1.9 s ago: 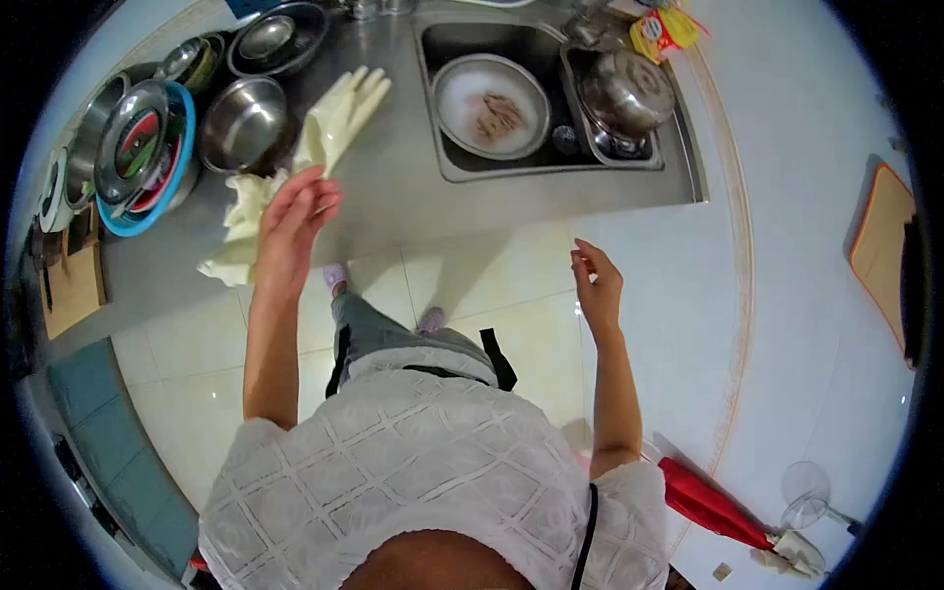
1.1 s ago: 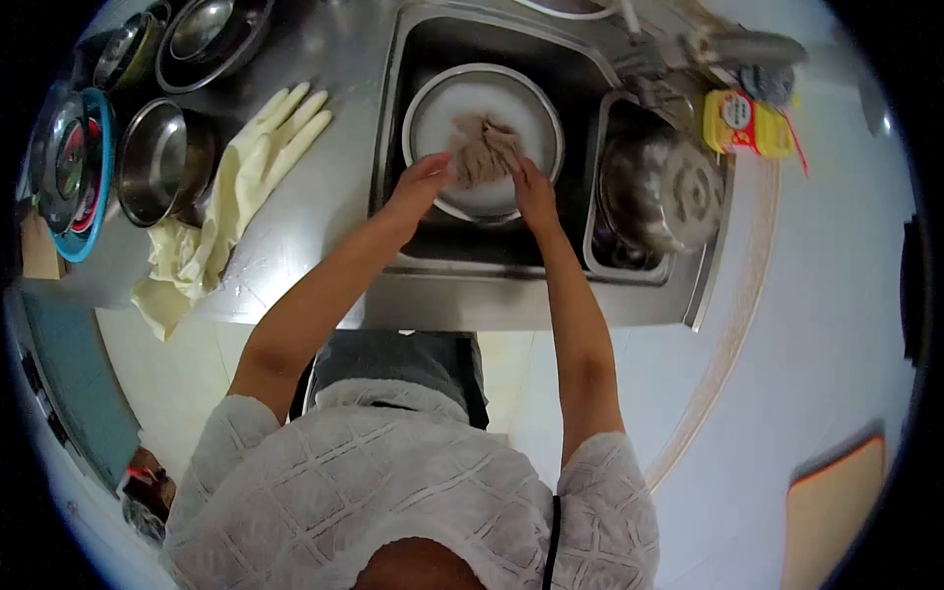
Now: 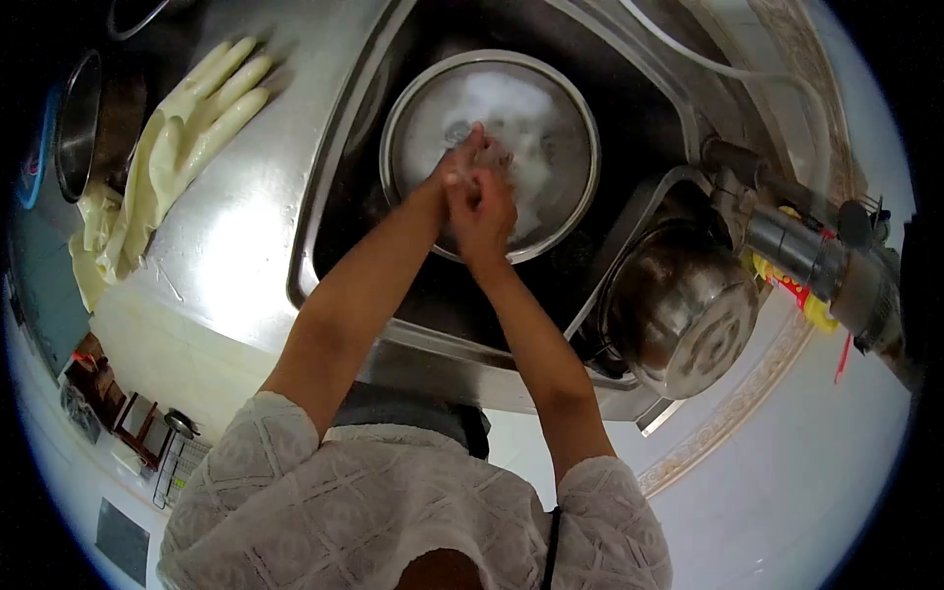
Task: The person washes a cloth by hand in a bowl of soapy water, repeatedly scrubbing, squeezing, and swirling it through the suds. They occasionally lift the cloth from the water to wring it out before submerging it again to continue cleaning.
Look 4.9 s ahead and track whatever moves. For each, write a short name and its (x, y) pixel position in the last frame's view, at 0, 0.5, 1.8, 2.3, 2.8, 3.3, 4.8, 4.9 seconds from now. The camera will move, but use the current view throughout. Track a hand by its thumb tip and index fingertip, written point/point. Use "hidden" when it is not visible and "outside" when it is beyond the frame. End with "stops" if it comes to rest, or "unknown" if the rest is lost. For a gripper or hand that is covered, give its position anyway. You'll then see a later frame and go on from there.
beige cloth: (490, 159) (480, 148) (494, 192) (471, 143) (462, 156) (477, 180) (445, 175) (456, 170)
left hand: (478, 113)/(499, 138) (451, 100)/(448, 104) (489, 146)/(500, 151) (453, 131)/(423, 123) (444, 117)/(451, 132) (474, 159)/(493, 154) (482, 142)/(485, 126) (471, 145)/(490, 137)
right hand: (457, 172)/(465, 165) (529, 130)/(535, 124) (508, 139)/(520, 134) (472, 167)/(493, 149) (459, 181)/(467, 164) (459, 171)/(484, 153) (414, 226)/(429, 204) (416, 192)/(449, 166)

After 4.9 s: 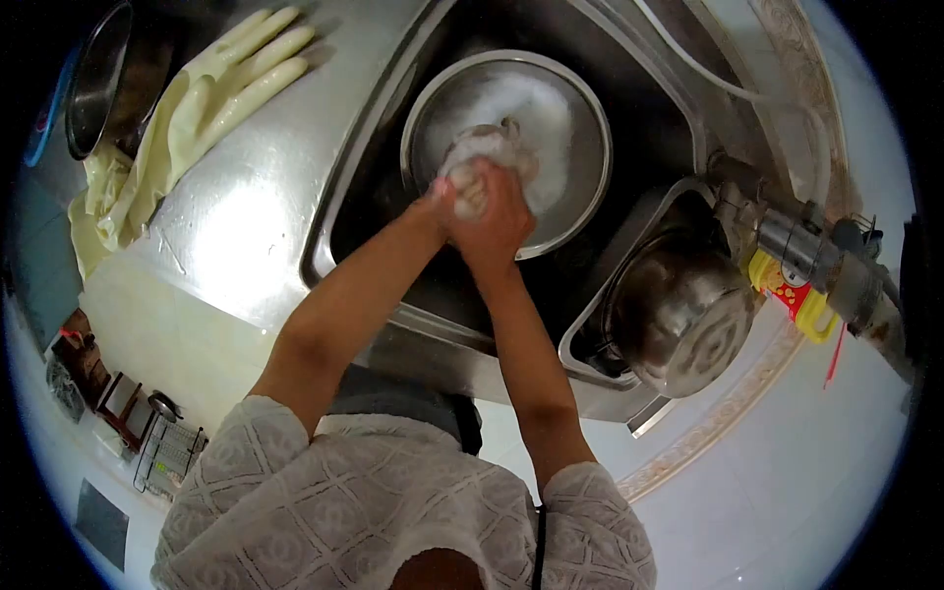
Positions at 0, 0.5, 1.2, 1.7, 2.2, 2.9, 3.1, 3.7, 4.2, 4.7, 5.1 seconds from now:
beige cloth: (478, 162) (505, 145) (497, 151) (493, 168) (491, 188) (552, 195) (561, 182) (486, 155) (491, 150) (505, 161) (486, 131)
left hand: (494, 140)/(511, 134) (478, 134)/(452, 90) (489, 124)/(461, 123) (478, 132)/(505, 129) (499, 149)/(516, 105) (469, 179)/(454, 155) (459, 185)/(437, 156) (469, 154)/(455, 118) (483, 103)/(488, 114) (510, 113)/(522, 126) (471, 128)/(444, 110)
right hand: (442, 179)/(475, 156) (546, 164)/(575, 148) (500, 169)/(518, 155) (460, 188)/(487, 169) (514, 184)/(516, 157) (642, 209)/(653, 193) (653, 204)/(665, 190) (506, 148)/(518, 128) (485, 157)/(487, 140) (522, 121)/(529, 122) (510, 153)/(534, 133)

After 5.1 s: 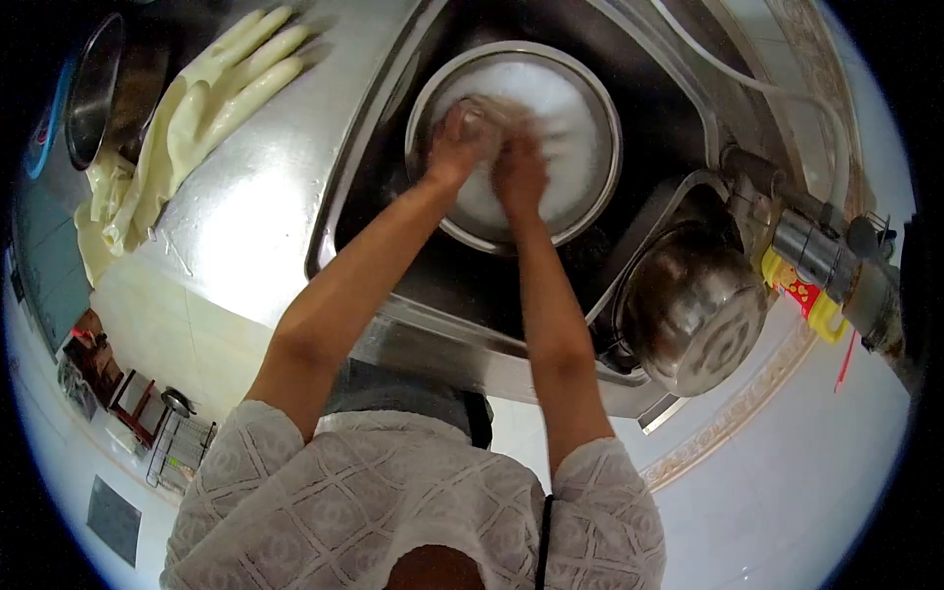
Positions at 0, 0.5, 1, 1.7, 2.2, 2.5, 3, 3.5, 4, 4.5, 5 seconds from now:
beige cloth: (494, 124) (505, 150) (499, 160) (494, 121) (500, 139) (484, 170) (514, 166) (540, 171) (514, 152) (513, 143) (485, 171)
left hand: (478, 122)/(451, 104) (503, 121)/(466, 105) (503, 109)/(536, 135) (489, 124)/(460, 106) (495, 138)/(478, 144) (478, 99)/(514, 114) (503, 116)/(518, 127) (487, 133)/(473, 121) (438, 137)/(430, 113) (508, 129)/(482, 124) (490, 106)/(506, 120)
right hand: (519, 146)/(544, 126) (517, 132)/(540, 125) (461, 182)/(475, 171) (536, 133)/(553, 114) (524, 146)/(528, 139) (474, 203)/(472, 185) (538, 128)/(531, 126) (604, 166)/(588, 152) (556, 179)/(562, 169) (504, 160)/(526, 138) (465, 209)/(470, 197)

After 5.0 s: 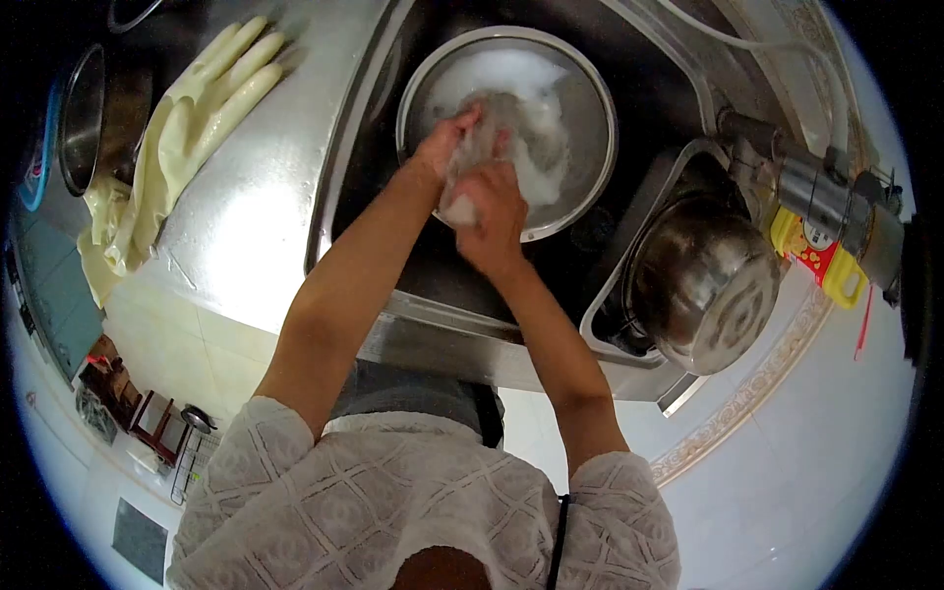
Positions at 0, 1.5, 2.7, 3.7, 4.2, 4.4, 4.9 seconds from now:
beige cloth: (476, 159) (485, 123) (480, 122) (494, 119) (505, 136) (545, 180) (491, 118)
left hand: (475, 94)/(495, 107) (472, 80)/(479, 81) (451, 98)/(432, 103) (485, 106)/(503, 110) (436, 81)/(453, 90) (424, 75)/(451, 94) (467, 95)/(442, 97)
right hand: (458, 199)/(462, 186) (480, 139)/(480, 131) (494, 147)/(505, 141) (496, 116)/(518, 109) (622, 194)/(607, 198) (665, 218)/(650, 214) (476, 161)/(477, 117)

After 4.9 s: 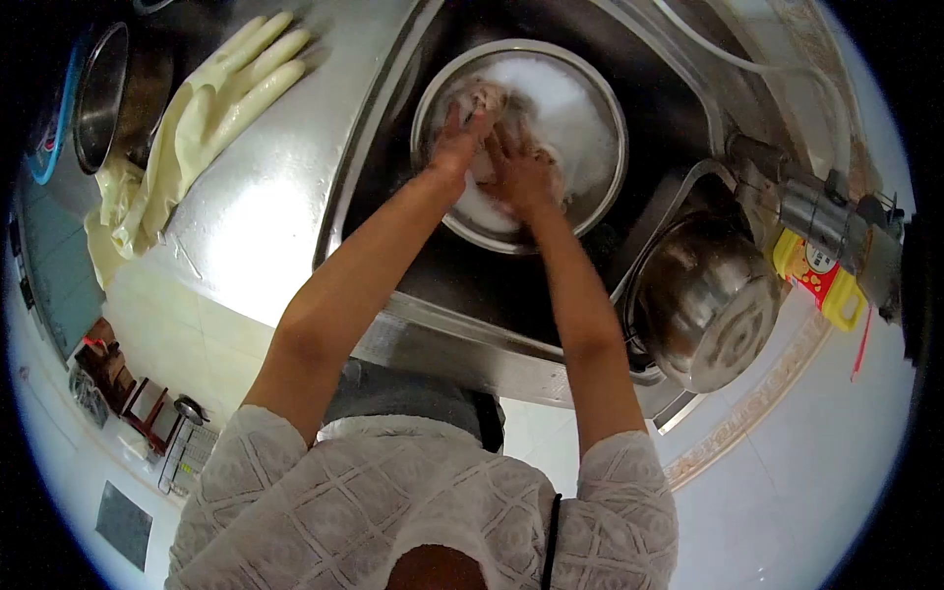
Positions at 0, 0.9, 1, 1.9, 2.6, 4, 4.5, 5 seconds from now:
beige cloth: (504, 130) (500, 150) (499, 162) (534, 159) (580, 165) (503, 162) (516, 161) (518, 157)
left hand: (483, 106)/(457, 106) (514, 90)/(531, 110) (514, 87)/(530, 109) (534, 155)/(537, 120) (498, 113)/(503, 113) (487, 114)/(493, 120) (489, 96)/(522, 115) (487, 81)/(502, 96)
right hand: (487, 171)/(491, 128) (502, 130)/(515, 127) (512, 121)/(520, 121) (548, 153)/(560, 129) (676, 214)/(687, 206) (536, 121)/(539, 115) (518, 114)/(525, 118) (553, 90)/(538, 98)

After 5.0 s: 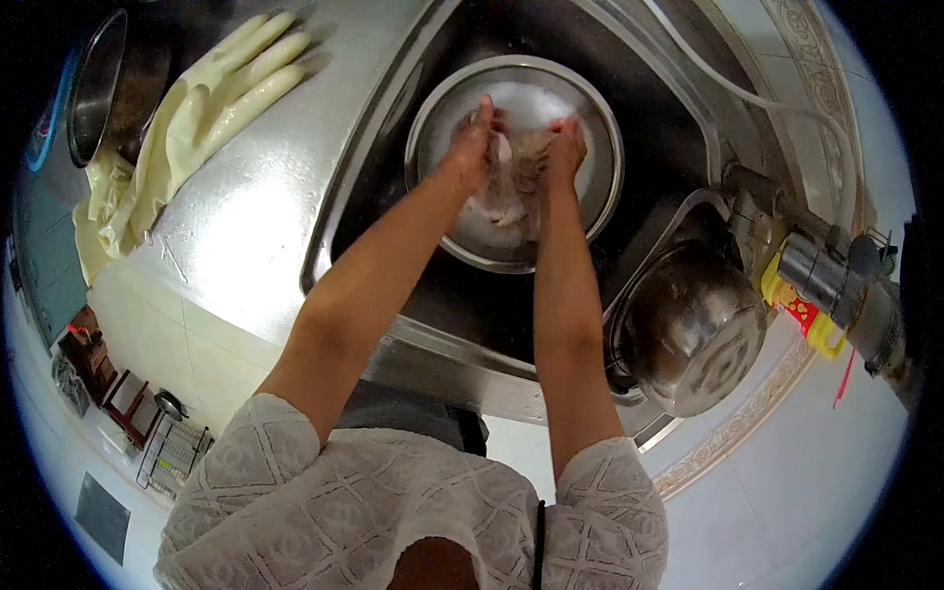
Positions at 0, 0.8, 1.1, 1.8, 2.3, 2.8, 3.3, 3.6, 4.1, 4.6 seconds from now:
beige cloth: (513, 174) (507, 176) (504, 177) (502, 184) (486, 169) (494, 163) (503, 175) (504, 178) (483, 159) (487, 162)
left hand: (488, 96)/(502, 111) (472, 105)/(502, 118) (497, 115)/(512, 143) (496, 123)/(516, 146) (488, 118)/(463, 139) (491, 124)/(497, 124) (507, 125)/(521, 140) (514, 130)/(533, 145) (509, 134)/(524, 144) (471, 121)/(473, 131)
right hand: (554, 108)/(538, 116) (470, 144)/(482, 147) (520, 112)/(517, 124) (523, 112)/(518, 128) (497, 142)/(503, 137) (512, 128)/(520, 125) (509, 117)/(517, 128) (516, 105)/(520, 124) (492, 132)/(493, 139) (516, 130)/(521, 120)

